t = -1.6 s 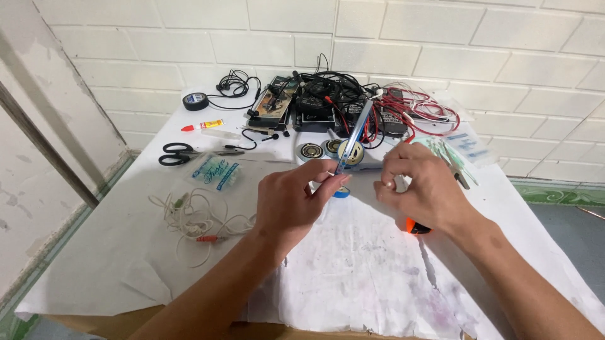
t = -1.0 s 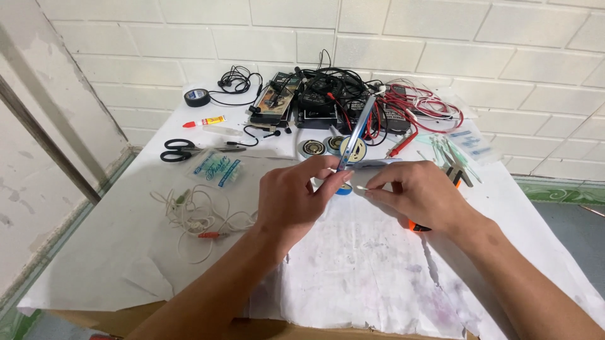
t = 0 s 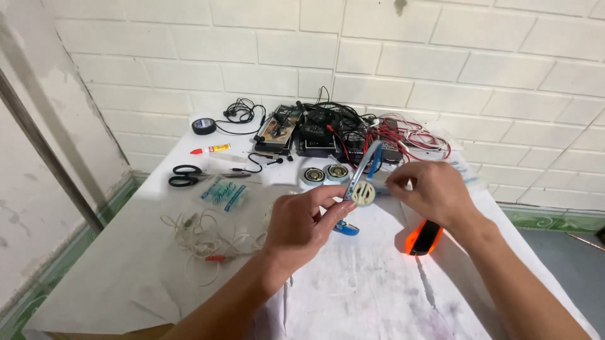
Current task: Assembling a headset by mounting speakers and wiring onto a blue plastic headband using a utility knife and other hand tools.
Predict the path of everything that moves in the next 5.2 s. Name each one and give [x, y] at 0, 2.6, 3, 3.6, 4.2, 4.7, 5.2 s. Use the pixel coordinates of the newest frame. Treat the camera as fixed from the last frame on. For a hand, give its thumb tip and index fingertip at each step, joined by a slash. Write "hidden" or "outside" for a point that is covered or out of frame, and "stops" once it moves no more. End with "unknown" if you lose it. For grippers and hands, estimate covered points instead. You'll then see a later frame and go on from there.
blue headset with white cable: [361, 179] [293, 204] [293, 204] [293, 204] [297, 205] [321, 222] [341, 195]
cotton swab: [382, 185] [464, 272] [464, 272] hidden hidden hidden hidden
round speaker with light blue pad: [337, 172] [337, 172] [337, 172] [337, 172] [336, 171] [356, 175] [370, 177]
left hand: [350, 207]/[344, 193] [202, 139]/[173, 112] [180, 130]/[185, 124] [255, 136]/[257, 132] [293, 178]/[294, 162] [297, 180]/[300, 172] [321, 168]/[326, 172]

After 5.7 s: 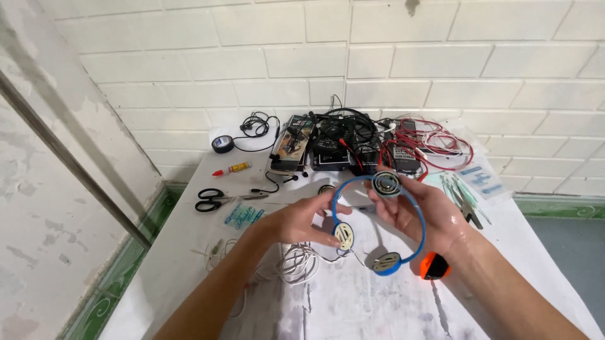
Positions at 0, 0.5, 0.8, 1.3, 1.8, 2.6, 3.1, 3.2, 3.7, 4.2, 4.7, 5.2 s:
blue headset with white cable: [376, 225] [382, 257] [381, 262] [387, 208] [404, 195] [412, 199] [388, 201] [357, 193] [365, 251] [331, 256] [371, 187] [361, 185]
round speaker with light blue pad: [386, 183] [383, 175] [384, 174] [385, 178] [374, 206] [366, 209] [354, 207] [349, 200] [386, 224] [372, 238] [347, 219] [325, 202]
left hand: [335, 246]/[346, 191] [341, 259]/[355, 231] [346, 244]/[362, 219] [341, 207]/[354, 197] [348, 196]/[360, 187] [356, 199]/[365, 195] [360, 200]/[366, 197] [348, 190]/[357, 185] [377, 219]/[390, 184] [362, 230]/[355, 240] [342, 175]/[327, 205] [290, 150]/[328, 198]
right hand: [406, 177]/[383, 176] [412, 169]/[389, 163] [410, 177]/[389, 167] [404, 185]/[392, 161] [381, 223]/[375, 190] [367, 224]/[372, 199] [360, 219]/[363, 202] [365, 215]/[366, 198] [370, 234]/[379, 229] [359, 247]/[375, 256] [395, 213]/[390, 197] [409, 180]/[381, 182]

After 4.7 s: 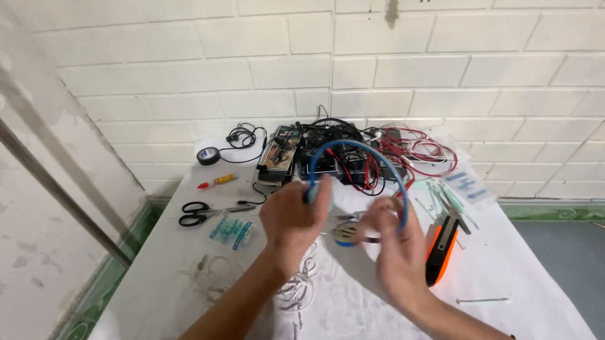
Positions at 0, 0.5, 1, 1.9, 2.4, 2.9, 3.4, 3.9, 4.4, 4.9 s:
blue headset with white cable: [355, 192] [346, 190] [334, 169] [338, 152] [353, 219] [358, 264] [374, 268] [374, 268] [366, 246] [400, 172]
round speaker with light blue pad: [333, 224] [309, 209] [296, 209] [303, 183] [330, 252] [344, 295] [351, 290] [351, 290] [369, 256] [390, 214]
round speaker with light blue pad: [310, 197] [310, 197] [310, 197] [310, 197] [312, 200] [296, 164] [359, 192] [456, 175] hidden hidden
left hand: [326, 180]/[312, 211] [272, 156]/[312, 203] [246, 153]/[288, 198] [281, 142]/[290, 166] [306, 206]/[309, 185] [318, 165]/[320, 157] [327, 136]/[384, 154] [374, 264]/[370, 211] [354, 299]/[367, 290] [361, 233]/[358, 190]
right hand: [381, 217]/[375, 200] [393, 183]/[366, 186] [339, 232]/[328, 209] [340, 203]/[341, 192] [384, 263]/[375, 252] [395, 302]/[410, 277] [413, 254]/[420, 180] [432, 185]/[435, 159] [390, 231]/[402, 223] [441, 159]/[418, 176]

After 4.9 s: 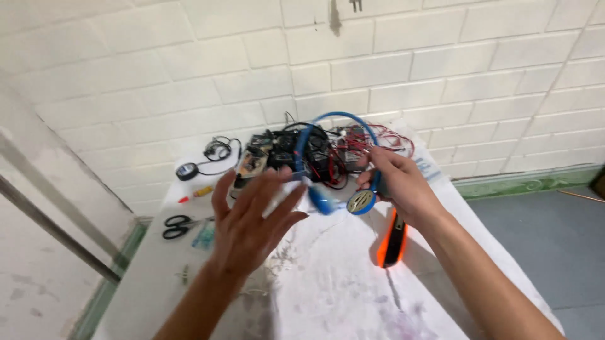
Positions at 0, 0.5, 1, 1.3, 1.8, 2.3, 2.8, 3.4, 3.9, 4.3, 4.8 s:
blue headset with white cable: [337, 162] [330, 167] [345, 166] [327, 166] [335, 170] [343, 156] [339, 155] [301, 173] [320, 153] [326, 146] [319, 158]
round speaker with light blue pad: [324, 197] [306, 204] [319, 201] [277, 190] [306, 202] [308, 177] [299, 175] [272, 183] [281, 161] [288, 152] [279, 164]
left hand: [310, 218]/[299, 182] [257, 154]/[306, 174] [273, 167]/[325, 199] [249, 154]/[298, 186] [256, 152]/[300, 144] [358, 217]/[334, 184] [348, 208]/[339, 177] [287, 184]/[304, 180] [294, 182]/[297, 171] [314, 194]/[311, 180] [313, 187]/[321, 183]
right hand: [375, 149]/[360, 165] [371, 148]/[353, 159] [382, 148]/[360, 163] [386, 152]/[365, 162] [381, 149]/[365, 165] [390, 156]/[374, 165] [387, 156]/[368, 170] [330, 182]/[319, 192] [343, 170]/[323, 180] stops

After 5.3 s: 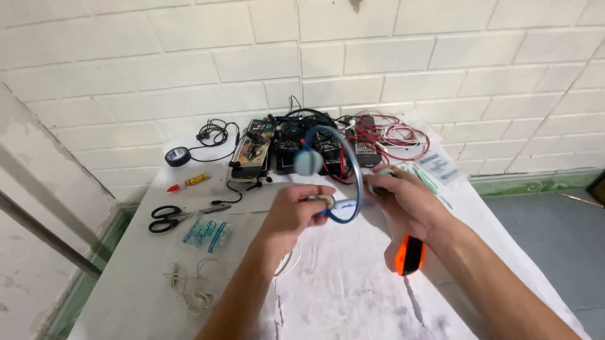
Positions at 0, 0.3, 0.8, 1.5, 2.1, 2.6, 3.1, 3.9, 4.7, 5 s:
blue headset with white cable: [329, 174] [351, 183] [360, 177] [340, 168] [352, 187] [354, 182] [367, 191] [378, 187] [397, 180] [400, 180]
round speaker with light blue pad: [307, 162] [330, 165] [336, 159] [320, 151] [320, 157] [312, 163] [325, 171] [338, 165] [357, 153] [359, 154]
round speaker with light blue pad: [381, 180] [362, 178] [350, 179] [353, 177] [355, 185] [348, 184] [339, 191] [341, 191] [356, 187] [356, 190]
left hand: [328, 198]/[330, 186] [319, 198]/[330, 180] [333, 195]/[313, 178] [322, 181]/[324, 169] [328, 190]/[325, 166] [330, 189]/[321, 167] [333, 193]/[326, 173] [339, 195]/[332, 179] [353, 202]/[343, 168] [354, 205]/[341, 172]
right hand: [369, 182]/[369, 169] [361, 158]/[359, 175] [363, 166]/[354, 172] [368, 160]/[363, 176] [357, 170]/[359, 172] [353, 184]/[356, 169] [344, 196]/[348, 174] [344, 194]/[345, 174] [356, 184]/[356, 181] [357, 186]/[360, 179]

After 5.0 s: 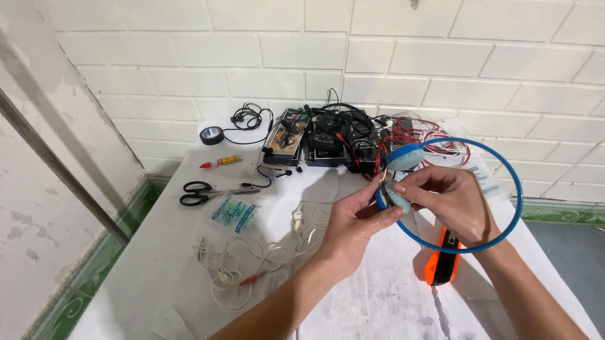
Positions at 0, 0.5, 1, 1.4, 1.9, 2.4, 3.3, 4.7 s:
blue headset with white cable: [449, 195] [451, 198] [439, 185] [432, 165] [461, 150] [400, 138] [405, 146] [470, 59]
round speaker with light blue pad: [407, 161] [409, 165] [397, 159] [406, 150] [422, 152] [338, 172] [370, 187] [428, 79]
round speaker with light blue pad: [397, 197] [397, 204] [387, 200] [391, 192] [410, 192] [423, 196] [404, 197] [434, 123]
left hand: [397, 213]/[383, 177] [406, 218]/[393, 180] [383, 201]/[383, 181] [375, 186]/[387, 180] [331, 170]/[352, 163] [279, 110]/[336, 157] [332, 108]/[390, 184] outside
right hand: [399, 194]/[403, 187] [399, 201]/[401, 195] [386, 199]/[392, 194] [384, 217]/[388, 186] [403, 216]/[404, 194] [436, 222]/[412, 193] [444, 187]/[415, 164] [461, 122]/[464, 121]

